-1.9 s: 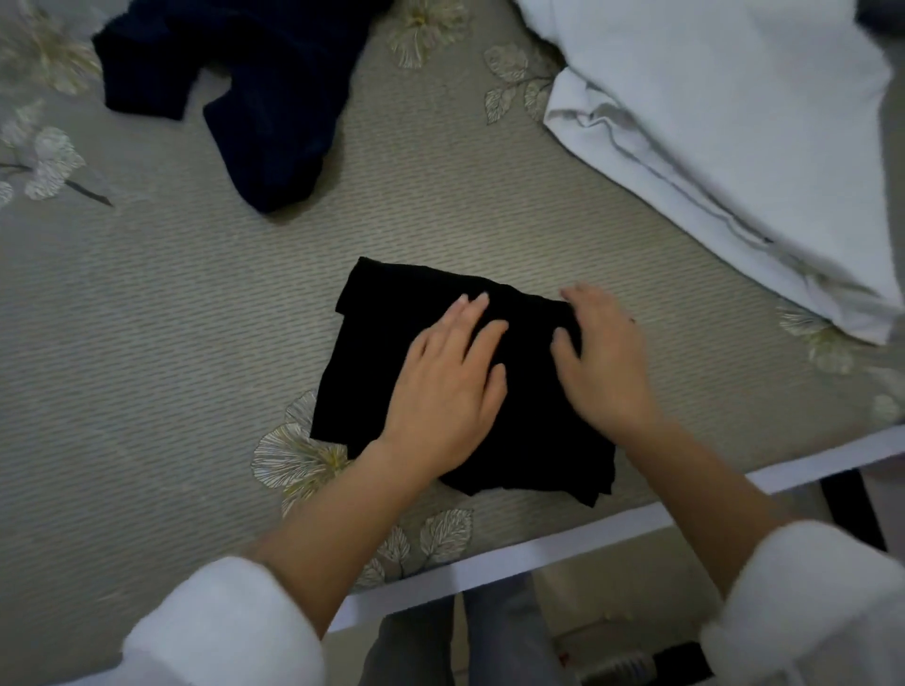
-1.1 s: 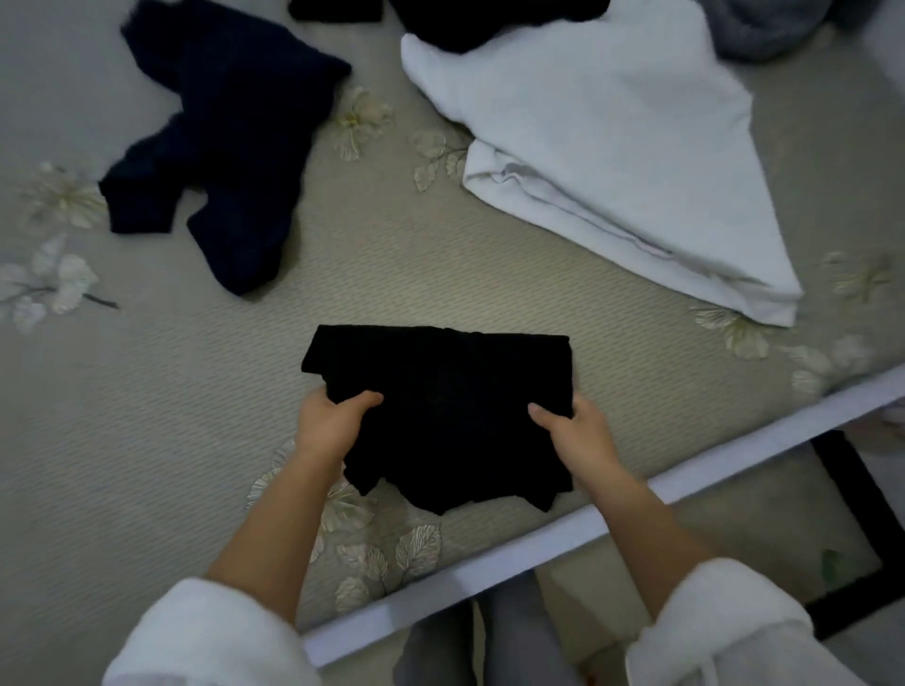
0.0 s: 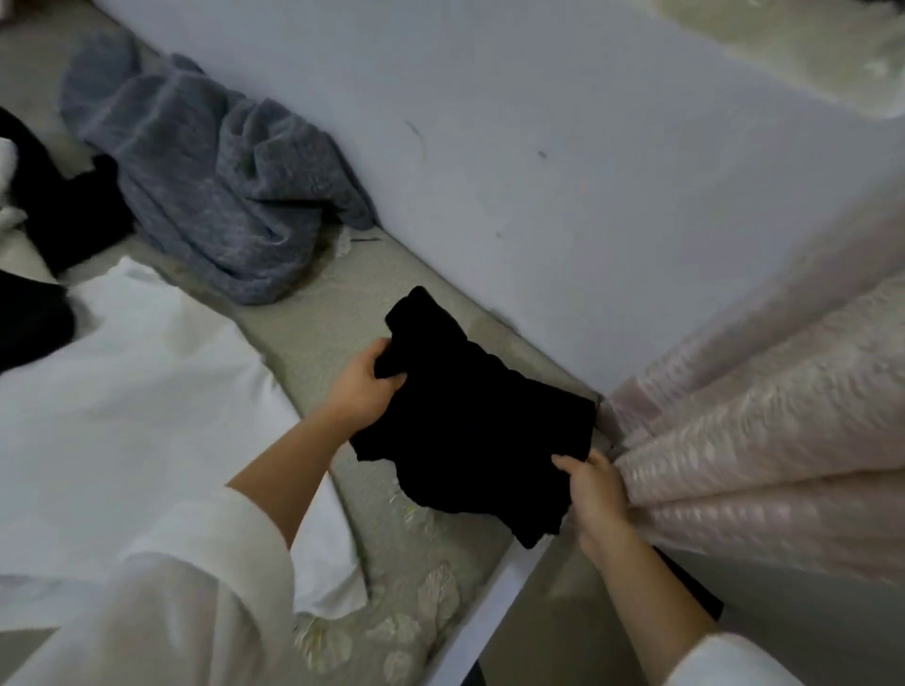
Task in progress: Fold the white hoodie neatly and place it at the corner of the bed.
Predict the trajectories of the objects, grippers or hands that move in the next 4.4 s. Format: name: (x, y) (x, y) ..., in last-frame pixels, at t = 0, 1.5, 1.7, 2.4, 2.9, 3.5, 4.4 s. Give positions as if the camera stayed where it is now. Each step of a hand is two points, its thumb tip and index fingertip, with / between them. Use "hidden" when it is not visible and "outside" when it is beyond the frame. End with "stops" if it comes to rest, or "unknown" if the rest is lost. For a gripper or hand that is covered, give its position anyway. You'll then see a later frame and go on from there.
black top: (474, 429) (370, 429) stops
white hoodie (sweatshirt): (134, 424) (148, 459) (121, 485) outside outside outside outside
left hand: (406, 371)/(410, 348) (155, 604)/(138, 623) (128, 607)/(129, 613) unknown
right hand: (552, 458)/(554, 439) (284, 593)/(285, 550) (253, 514)/(247, 541) outside unknown

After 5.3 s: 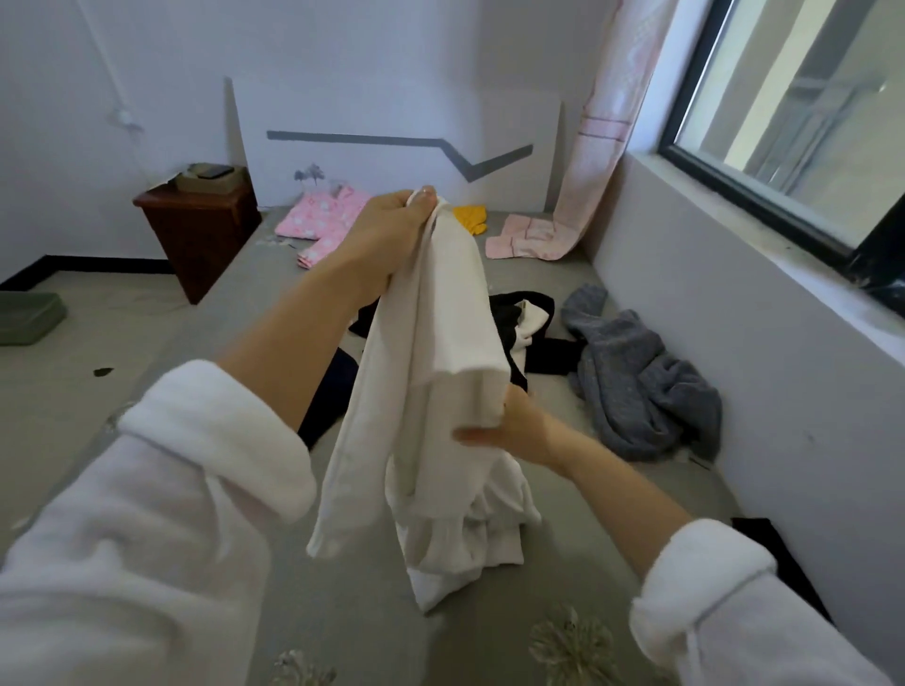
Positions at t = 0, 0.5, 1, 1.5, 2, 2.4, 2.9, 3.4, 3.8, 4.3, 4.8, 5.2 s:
white hoodie (sweatshirt): (436, 403) (447, 421) (458, 430) (473, 429) (431, 352) (460, 391) (497, 404) (438, 396) (430, 239) (408, 433) (410, 544) (413, 543)
left hand: (430, 187)/(441, 220) (356, 284)/(347, 272) (433, 316)/(425, 347) (430, 387)/(421, 399) (510, 376)/(436, 339) (336, 332)/(342, 351) (362, 197)/(370, 163) (279, 226)/(273, 227) (229, 100)/(232, 121) (282, 511)/(287, 503) outside outside
right hand: (456, 431)/(461, 388) (502, 236)/(489, 238) (537, 279)/(553, 243) (480, 269)/(484, 285) (460, 167)/(453, 167) (579, 185)/(590, 191) (681, 148)/(746, 146) (609, 242)/(593, 250) (618, 161)/(595, 171) (568, 465)/(559, 474) outside/(554, 670) outside

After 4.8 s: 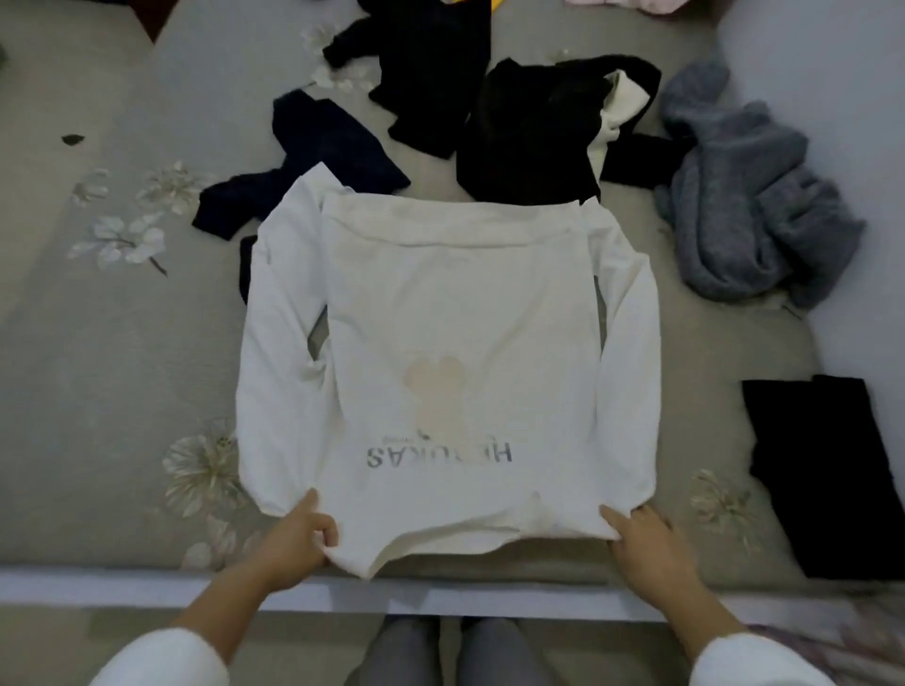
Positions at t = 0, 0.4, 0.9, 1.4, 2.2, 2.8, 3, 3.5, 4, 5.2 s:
white hoodie (sweatshirt): (455, 371) (453, 367) (451, 364) (448, 332) (454, 298) (469, 306) (471, 316) (477, 328) (497, 343) (465, 349)
left hand: (330, 555)/(332, 547) (413, 557)/(391, 521) (389, 407)/(390, 405) (362, 228)/(356, 203) (360, 196)/(352, 197) (434, 259)/(429, 236) (464, 265)/(456, 243) (598, 403)/(601, 370) (631, 483)/(638, 439) (511, 299)/(474, 293)
right hand: (612, 534)/(600, 502) (496, 550)/(510, 527) (514, 422)/(515, 425) (524, 246)/(526, 226) (558, 197)/(557, 208) (535, 263)/(533, 242) (617, 259)/(640, 242) (744, 291)/(740, 300) (659, 282)/(652, 288) (529, 413)/(533, 379)

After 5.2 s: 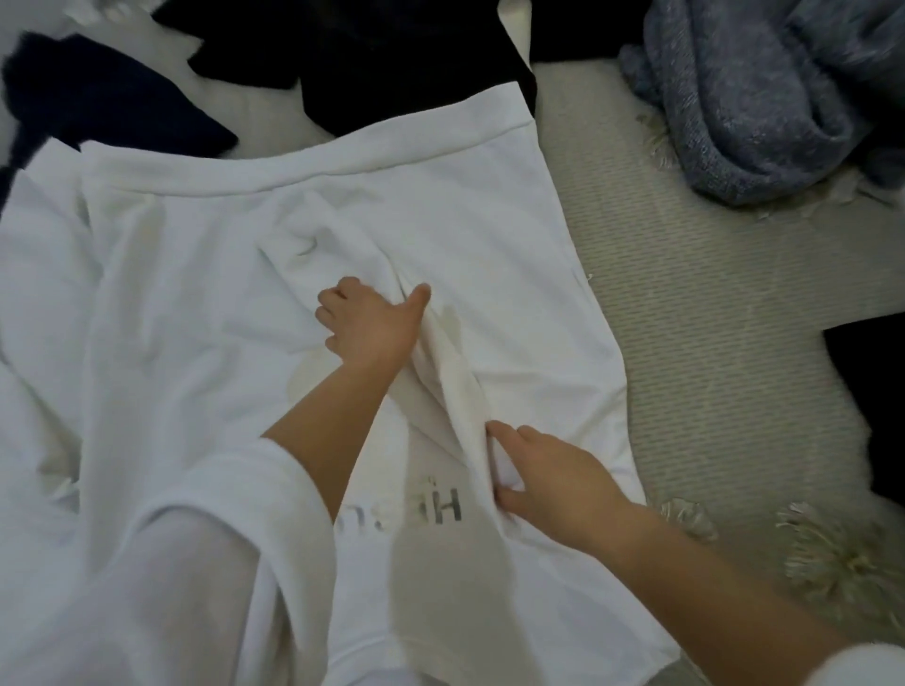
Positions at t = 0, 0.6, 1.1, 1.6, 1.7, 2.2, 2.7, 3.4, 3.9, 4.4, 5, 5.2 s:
white hoodie (sweatshirt): (353, 396) (332, 392) (329, 395) (332, 391) (340, 395) (343, 391) (311, 418) (228, 429) (281, 413) (113, 469) (294, 412) (295, 419)
left hand: (418, 290)/(361, 291) (236, 377)/(223, 388) (146, 266)/(155, 237) (147, 273)/(145, 248) (152, 271)/(142, 254) (314, 380)/(298, 328) outside (8, 485)/(13, 492) (66, 394)/(98, 407) outside (245, 514)/(250, 443) (192, 578)/(194, 488)
right hand: (483, 480)/(482, 415) (478, 523)/(508, 387) (477, 506)/(503, 394) (490, 311)/(491, 310) (480, 323)/(485, 306) (405, 439)/(420, 378) (189, 526)/(197, 434) (215, 509)/(209, 433) (265, 488)/(224, 440) (220, 491)/(218, 468) (364, 439)/(373, 414) (348, 384)/(410, 372)

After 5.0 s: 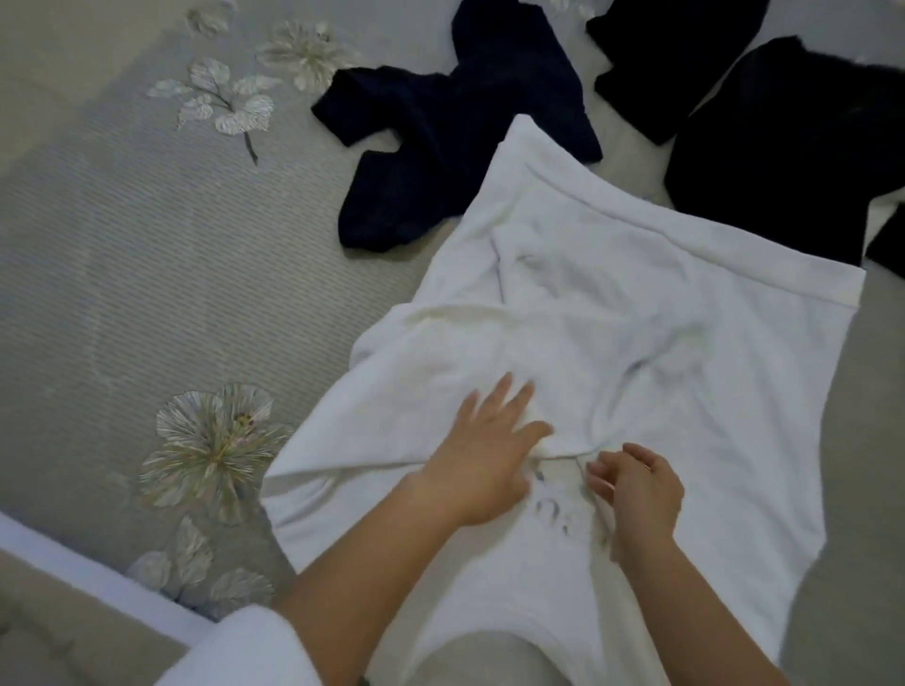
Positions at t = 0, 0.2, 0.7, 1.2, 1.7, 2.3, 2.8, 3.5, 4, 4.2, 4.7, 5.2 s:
white hoodie (sweatshirt): (580, 410) (563, 411) (587, 405) (582, 418) (596, 455) (590, 461) (577, 561) (586, 587) (596, 518) (602, 507) (578, 497) (565, 494)
left hand: (528, 465)/(550, 414) (427, 472)/(465, 409) (412, 449)/(425, 376) (476, 465)/(456, 399) (504, 635)/(505, 541) (380, 594)/(415, 572) outside (447, 462)/(463, 466) (506, 312)/(506, 309) (537, 385)/(528, 347) (581, 421)/(577, 375) (742, 607)/(719, 537)
right hand: (609, 464)/(618, 447) (618, 414)/(650, 432) (745, 339)/(762, 342) (711, 432)/(743, 430) (625, 670)/(647, 606) outside/(670, 647) outside (793, 603)/(800, 623) (775, 447)/(779, 455) (737, 460)/(766, 439) (710, 488)/(716, 443) (810, 523)/(825, 513)

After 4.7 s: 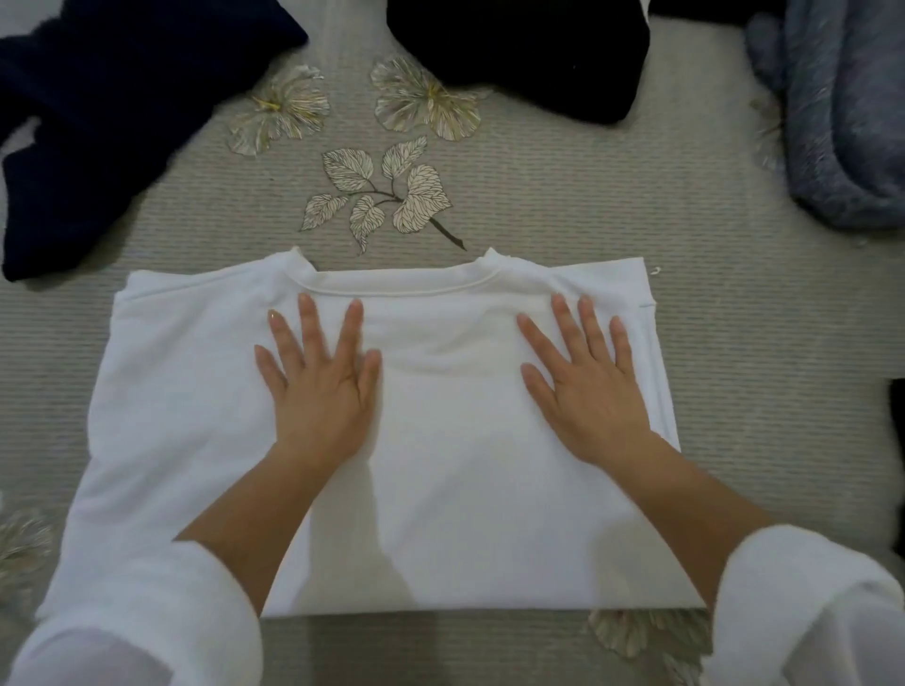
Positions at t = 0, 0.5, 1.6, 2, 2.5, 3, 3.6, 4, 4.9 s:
white hoodie (sweatshirt): (389, 438) (376, 440) (187, 487) (182, 469) (202, 455) (169, 504) (175, 499) (180, 498) outside
left hand: (370, 353)/(351, 305) (590, 478)/(555, 412) (164, 622)/(161, 537) outside/(53, 532) (65, 550)/(78, 500) outside (81, 521)/(52, 462) (45, 562)/(21, 552) (819, 601)/(754, 528)
right hand: (530, 364)/(528, 311) (653, 352)/(676, 332) (236, 295)/(239, 307) (76, 367)/(125, 322) (252, 383)/(276, 336) (319, 555)/(330, 570) (283, 397)/(266, 350) (271, 407)/(321, 388) outside

